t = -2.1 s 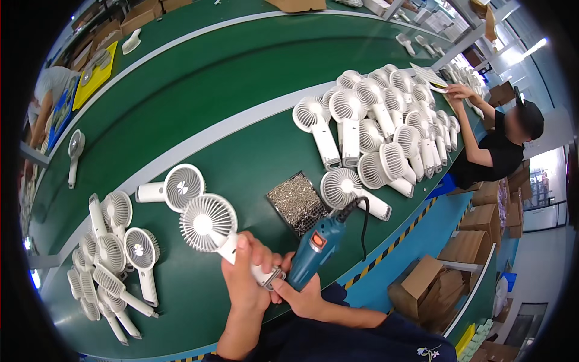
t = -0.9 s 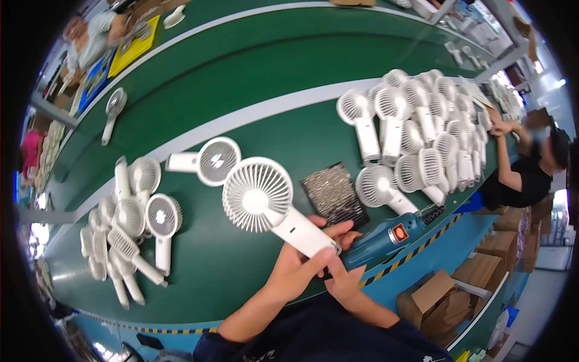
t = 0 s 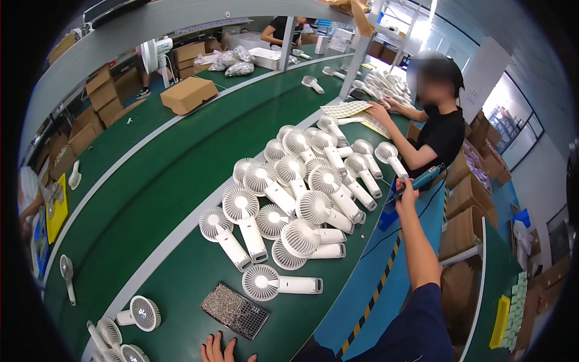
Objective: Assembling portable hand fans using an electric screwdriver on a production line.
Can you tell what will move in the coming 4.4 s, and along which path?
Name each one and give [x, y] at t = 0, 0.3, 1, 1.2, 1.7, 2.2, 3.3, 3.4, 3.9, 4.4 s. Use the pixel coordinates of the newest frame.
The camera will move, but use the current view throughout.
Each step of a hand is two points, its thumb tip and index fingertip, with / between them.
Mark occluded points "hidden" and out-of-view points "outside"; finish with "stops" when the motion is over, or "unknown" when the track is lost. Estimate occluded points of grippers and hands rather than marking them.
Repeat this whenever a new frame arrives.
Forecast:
teal electric screwdriver: [422, 180] [408, 171] [412, 169] [434, 236] [276, 337] [272, 319] [266, 318] [263, 319] [263, 312] [290, 313]
white hand fan: [392, 160] [387, 155] hidden hidden hidden hidden [366, 163] [366, 163] [366, 163] hidden
white hand fan: [139, 314] [139, 314] [139, 314] [139, 314] [139, 314] [150, 307] [141, 343] [158, 349] [169, 351] [169, 351]
white hand fan: [68, 276] [68, 276] [68, 276] [68, 276] [68, 276] [68, 276] [152, 327] [167, 332] [178, 329] [178, 329]
left hand: [252, 357]/[231, 340] [254, 355]/[233, 338] [246, 358]/[224, 343] [242, 359]/[231, 348] [221, 350]/[214, 344] [150, 317]/[143, 298] [164, 349]/[159, 327] [175, 350]/[174, 331] outside [225, 357]/[203, 333]
right hand: [405, 176]/[408, 178] [395, 171]/[394, 173] [400, 172]/[398, 174] [434, 239]/[416, 223] [298, 347]/[249, 323] [286, 323]/[249, 309] [278, 334]/[238, 323] [274, 334]/[235, 323] [273, 325]/[238, 312] [308, 320]/[255, 308]

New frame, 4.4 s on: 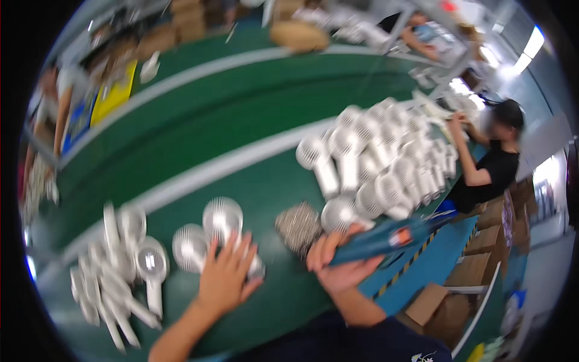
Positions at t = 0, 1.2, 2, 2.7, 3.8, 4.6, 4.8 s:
teal electric screwdriver: [380, 242] [348, 242] [347, 228] [358, 263] [336, 229] [335, 247] [355, 246]
left hand: [261, 281]/[253, 248] [267, 271]/[259, 258] [268, 277]/[261, 271] [275, 279]/[260, 249] [271, 274]/[263, 255] [274, 274]/[265, 251] [274, 274]/[268, 246]
right hand: [388, 256]/[351, 227] [367, 266]/[316, 217] [370, 240]/[322, 212] [382, 284]/[340, 231] [370, 234]/[319, 197] [365, 255]/[314, 214] [387, 260]/[341, 210]

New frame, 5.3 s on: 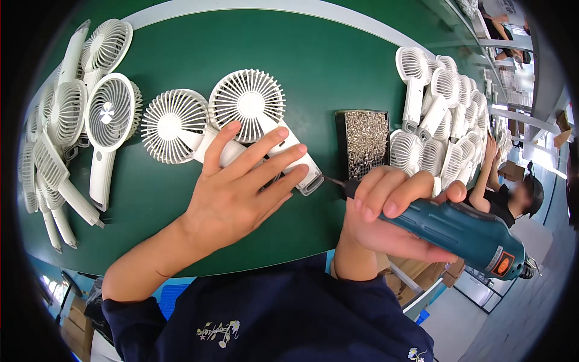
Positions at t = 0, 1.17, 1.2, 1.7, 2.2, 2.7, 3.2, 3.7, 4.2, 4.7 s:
teal electric screwdriver: [448, 230] [462, 233] [462, 232] [454, 216] [448, 246] [448, 239] [434, 270] [423, 260] [423, 273] [460, 235]
white hand fan: [195, 138] [195, 138] [195, 138] [195, 138] [195, 138] [195, 138] [195, 138] [195, 138] [195, 138] [207, 154]
left hand: [281, 193]/[295, 173] [278, 195]/[296, 173] [278, 194]/[296, 172] [281, 189]/[299, 166] [310, 221]/[316, 203] [308, 225]/[306, 214] [294, 194]/[310, 160] [296, 194]/[310, 161] [297, 194]/[311, 161] [258, 207]/[277, 162]
right hand: [456, 267]/[466, 189] [467, 268]/[485, 200] [465, 265]/[481, 199] [458, 248]/[465, 184] [467, 270]/[478, 206] [468, 263]/[469, 200] [439, 301]/[466, 225] [431, 299]/[443, 215] [426, 306]/[446, 231] [464, 263]/[478, 200]

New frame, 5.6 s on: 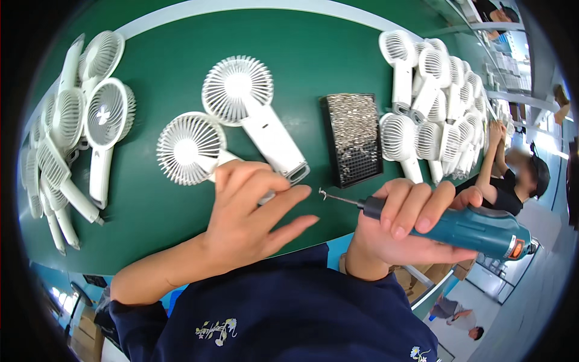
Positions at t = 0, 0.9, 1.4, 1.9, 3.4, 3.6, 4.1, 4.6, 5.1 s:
teal electric screwdriver: [457, 228] [437, 209] [429, 197] [435, 223] [418, 227] [411, 240] [422, 246] [413, 218] [427, 227]
white hand fan: [215, 163] [215, 159] [213, 156] [214, 156] [213, 157] [213, 157] [212, 156] [205, 152] [205, 151]
left hand: [299, 220]/[301, 191] [296, 214]/[290, 200] [294, 212]/[289, 198] [298, 210]/[295, 191] [266, 203]/[267, 176] [265, 203]/[268, 175] [264, 202]/[267, 175] [260, 192]/[262, 161] [269, 206]/[274, 183]
right hand: [475, 257]/[486, 187] [466, 233]/[449, 159] [460, 223]/[441, 150] [457, 252]/[448, 175] [438, 272]/[430, 165] [406, 274]/[412, 180] [442, 290]/[447, 193] [428, 257]/[412, 166] [451, 261]/[443, 174]

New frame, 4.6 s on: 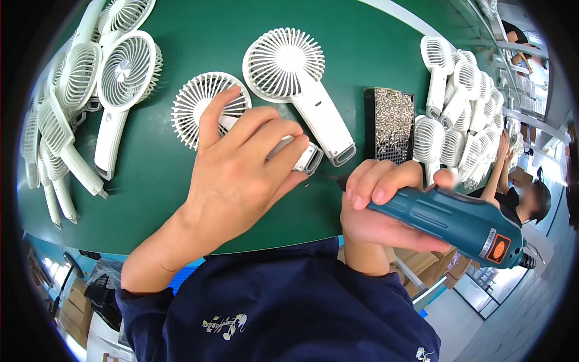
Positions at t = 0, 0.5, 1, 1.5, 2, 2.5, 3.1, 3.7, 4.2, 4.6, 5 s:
teal electric screwdriver: [445, 220] [457, 230] [460, 235] [457, 232] [436, 264] [432, 261] [450, 263] [392, 148] [394, 144] [348, 184] [349, 194]
white hand fan: [237, 127] [238, 125] [238, 126] [238, 126] [238, 126] [239, 126] [242, 127] [231, 140] [207, 158] [198, 137] [225, 137]
left hand: [291, 176]/[302, 144] [299, 192]/[312, 168] [306, 204]/[307, 193] [309, 207]/[320, 182] [279, 169]/[295, 145] [280, 171]/[297, 145] [282, 167]/[298, 144] [281, 182]/[297, 136] [293, 262]/[276, 223] [220, 185]/[250, 144] [262, 186]/[280, 144]
right hand: [450, 258]/[454, 172] [470, 265]/[479, 184] [478, 266]/[490, 186] [475, 260]/[487, 185] [437, 313]/[468, 215] [432, 308]/[456, 209] [453, 304]/[487, 220] [313, 195]/[351, 137] [319, 192]/[330, 163] [289, 233]/[282, 201] [283, 216]/[290, 191]

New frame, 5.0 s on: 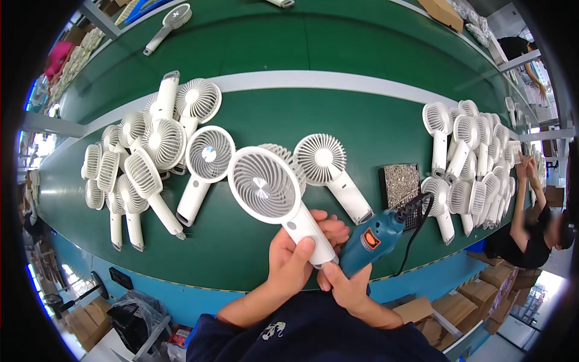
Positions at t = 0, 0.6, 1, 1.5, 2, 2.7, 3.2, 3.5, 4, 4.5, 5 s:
teal electric screwdriver: [369, 244] [353, 274] [416, 271] [508, 278] [503, 205] [415, 256] [410, 264] [412, 255] [507, 264] [507, 201] [519, 211]
white hand fan: [283, 205] [267, 203] [320, 219] [520, 238] hidden hidden hidden hidden hidden hidden hidden
white hand fan: [332, 175] [332, 175] [332, 175] [328, 174] [317, 166] [350, 178] [316, 193] [350, 185] [518, 222] hidden hidden
left hand: [308, 237]/[320, 211] [269, 235]/[302, 212] [336, 257]/[345, 233] [347, 212]/[357, 191] [345, 205]/[338, 179] [369, 228]/[361, 199] [359, 237]/[356, 225] [381, 238]/[386, 227] [340, 239]/[345, 220] [339, 216]/[344, 205] [377, 43]/[372, 18]
right hand: [321, 261]/[327, 244] [306, 274]/[321, 258] [356, 273]/[368, 255] [502, 257]/[507, 259] [493, 215]/[497, 213] [371, 270]/[384, 247] [355, 265]/[366, 253] [363, 256]/[375, 243] [505, 246]/[502, 245] [506, 191]/[505, 188] [517, 202]/[514, 199]

